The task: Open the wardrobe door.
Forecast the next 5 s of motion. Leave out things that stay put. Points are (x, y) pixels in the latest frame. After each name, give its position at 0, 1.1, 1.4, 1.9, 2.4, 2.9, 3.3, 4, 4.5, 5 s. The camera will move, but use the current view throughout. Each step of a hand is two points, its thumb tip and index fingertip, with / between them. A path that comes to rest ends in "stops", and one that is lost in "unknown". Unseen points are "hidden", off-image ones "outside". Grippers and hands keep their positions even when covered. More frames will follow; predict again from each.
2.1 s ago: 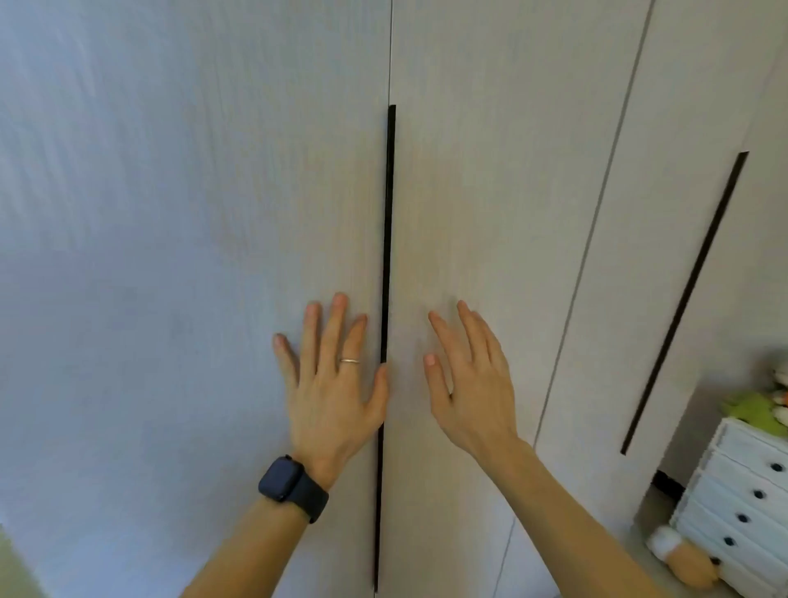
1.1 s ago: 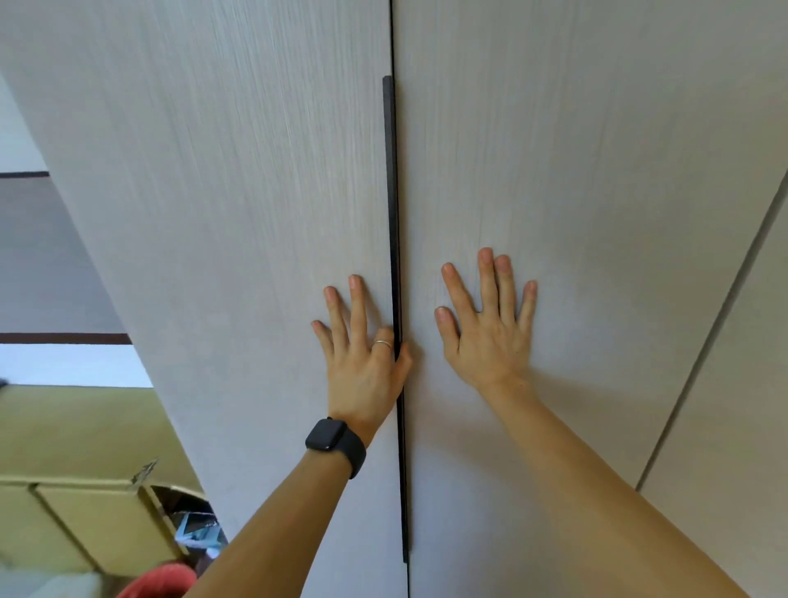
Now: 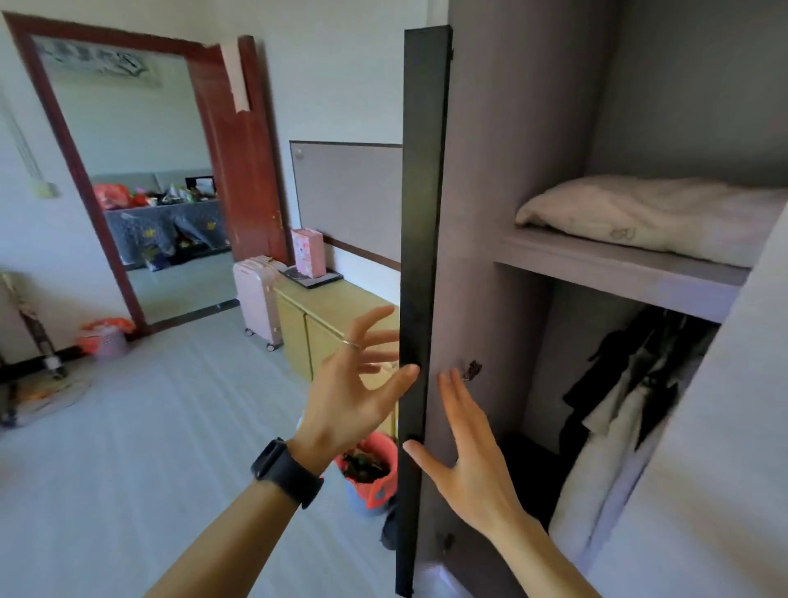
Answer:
wardrobe door with long black handle: (427, 308) (402, 278) stops
plain wardrobe door without handle: (726, 456) (726, 456) (726, 456) (726, 456) outside outside outside hidden hidden hidden
left hand: (418, 367)/(395, 308) (381, 359)/(372, 318) (556, 402)/(553, 364) (767, 321)/(752, 289) (763, 310)/(756, 299) outside outside unknown
right hand: (408, 443)/(447, 373) (450, 429)/(460, 387) (675, 445)/(684, 410) outside outside (768, 503)/outside outside unknown

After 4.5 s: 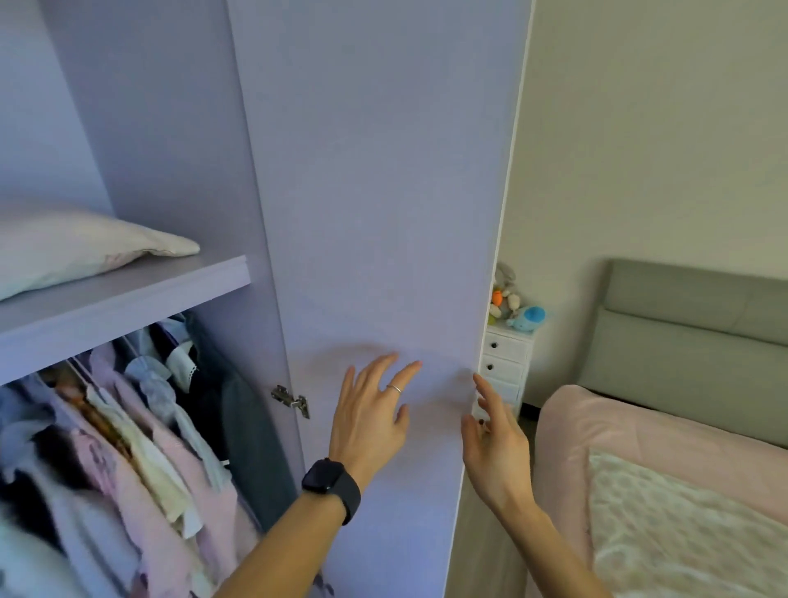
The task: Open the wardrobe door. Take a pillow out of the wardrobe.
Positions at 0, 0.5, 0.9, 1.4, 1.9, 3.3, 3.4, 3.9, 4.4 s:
pale pink pillow with strawberry patch: (68, 247) (68, 247) (68, 247) outside outside outside outside outside outside
left hand: (400, 408)/(414, 362) (150, 419)/(152, 382) outside outside outside outside outside outside outside
right hand: (470, 417)/(474, 376) (229, 410)/(217, 384) (85, 261)/(63, 224) (73, 272)/(58, 227) (103, 312)/(74, 266) outside outside/(0, 214) (39, 350)/(84, 284) outside

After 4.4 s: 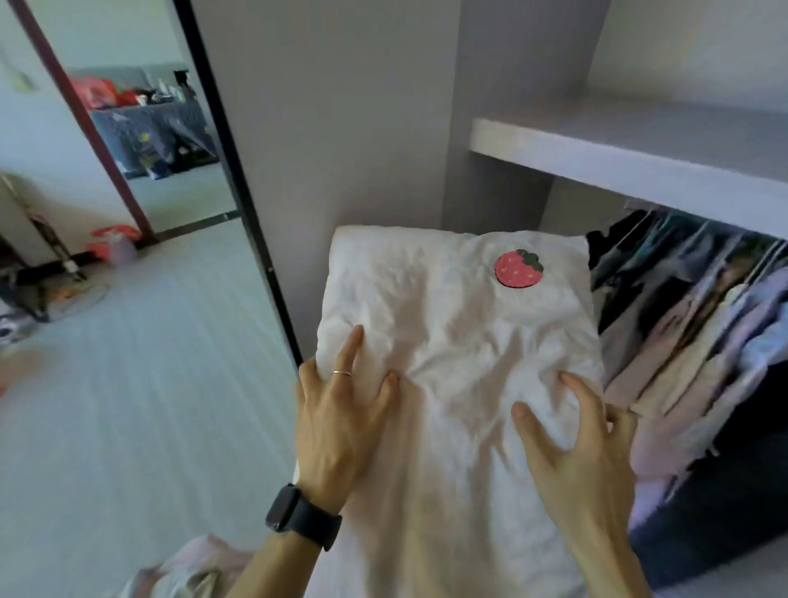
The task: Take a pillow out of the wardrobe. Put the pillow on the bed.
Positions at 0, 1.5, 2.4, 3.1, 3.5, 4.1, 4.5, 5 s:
pale pink pillow with strawberry patch: (456, 419) (19, 466) outside hidden hidden hidden hidden hidden
left hand: (396, 375)/(357, 326) outside outside unknown
right hand: (514, 414)/(561, 376) outside/(7, 364) outside unknown

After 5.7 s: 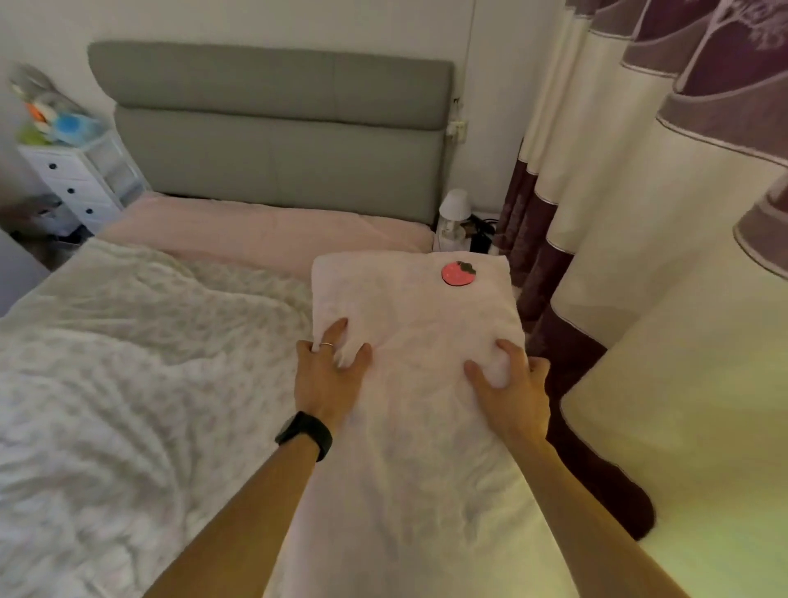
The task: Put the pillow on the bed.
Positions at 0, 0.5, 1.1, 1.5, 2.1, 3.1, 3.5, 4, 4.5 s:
pale pink pillow with strawberry patch: (419, 425) (421, 281) (398, 209) (373, 188) (342, 198) (336, 217) (338, 220) (342, 198) (342, 198)
left hand: (368, 343)/(344, 319) (381, 233)/(358, 225) (361, 183)/(342, 182) (334, 179)/(314, 183) (312, 208)/(299, 215) (351, 228)/(332, 230) (384, 239)/(356, 244) (344, 236)/(326, 239) (284, 305)/(252, 322)
right hand: (469, 360)/(500, 342) (450, 239)/(466, 232) (412, 178)/(422, 173) (373, 165)/(376, 158) (334, 189)/(331, 184) (369, 217)/(365, 212) (381, 230)/(374, 220) (353, 208)/(343, 209) (274, 250)/(254, 257)

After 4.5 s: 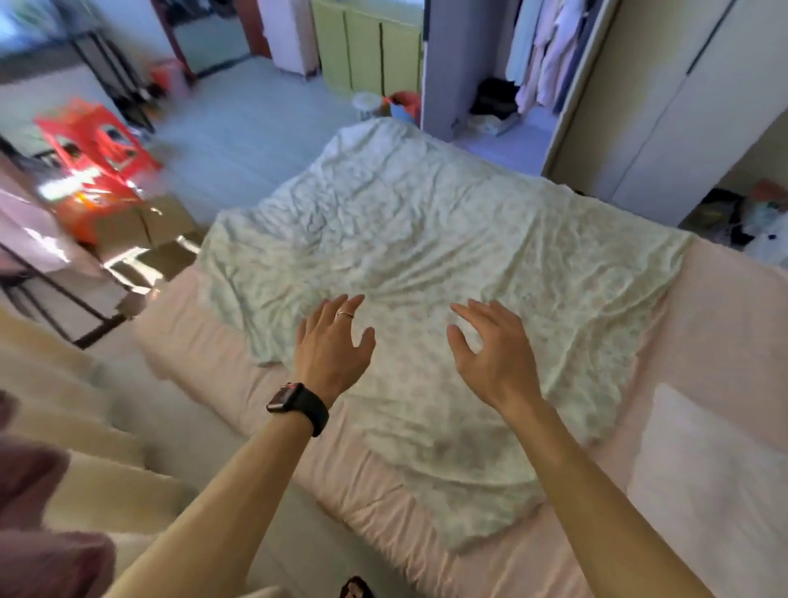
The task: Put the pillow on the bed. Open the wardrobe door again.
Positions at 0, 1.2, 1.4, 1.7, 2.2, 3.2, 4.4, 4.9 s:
left hand: (369, 328)/(356, 293) outside outside outside (8, 40)/(6, 24) outside outside outside
right hand: (452, 328)/(453, 307) outside outside outside (54, 36)/(62, 27) outside outside outside

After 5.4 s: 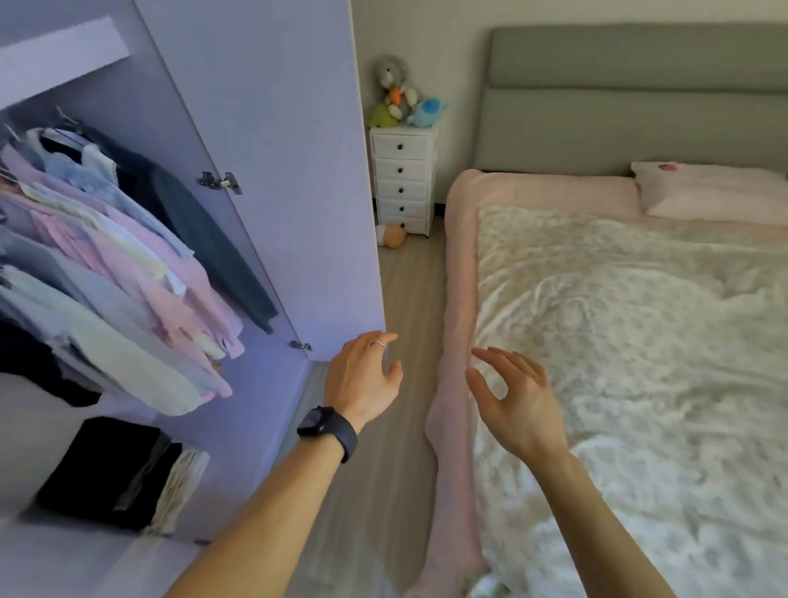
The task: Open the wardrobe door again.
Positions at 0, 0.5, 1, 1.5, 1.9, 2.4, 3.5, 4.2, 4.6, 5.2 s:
wardrobe door with long black handle: (363, 8) (363, 8) (363, 8) (363, 8) (363, 8) (363, 8) outside outside outside outside
left hand: (395, 359)/(394, 332) (433, 266)/(432, 251) (444, 161)/(443, 150) (441, 107)/(440, 98) (374, 54)/(367, 44) outside outside outside outside outside
right hand: (473, 374)/(475, 352) (481, 266)/(485, 253) (480, 165)/(483, 158) (472, 112)/(474, 108) (410, 65)/(408, 62) outside outside (355, 16)/outside (372, 26)/outside (344, 14)/outside

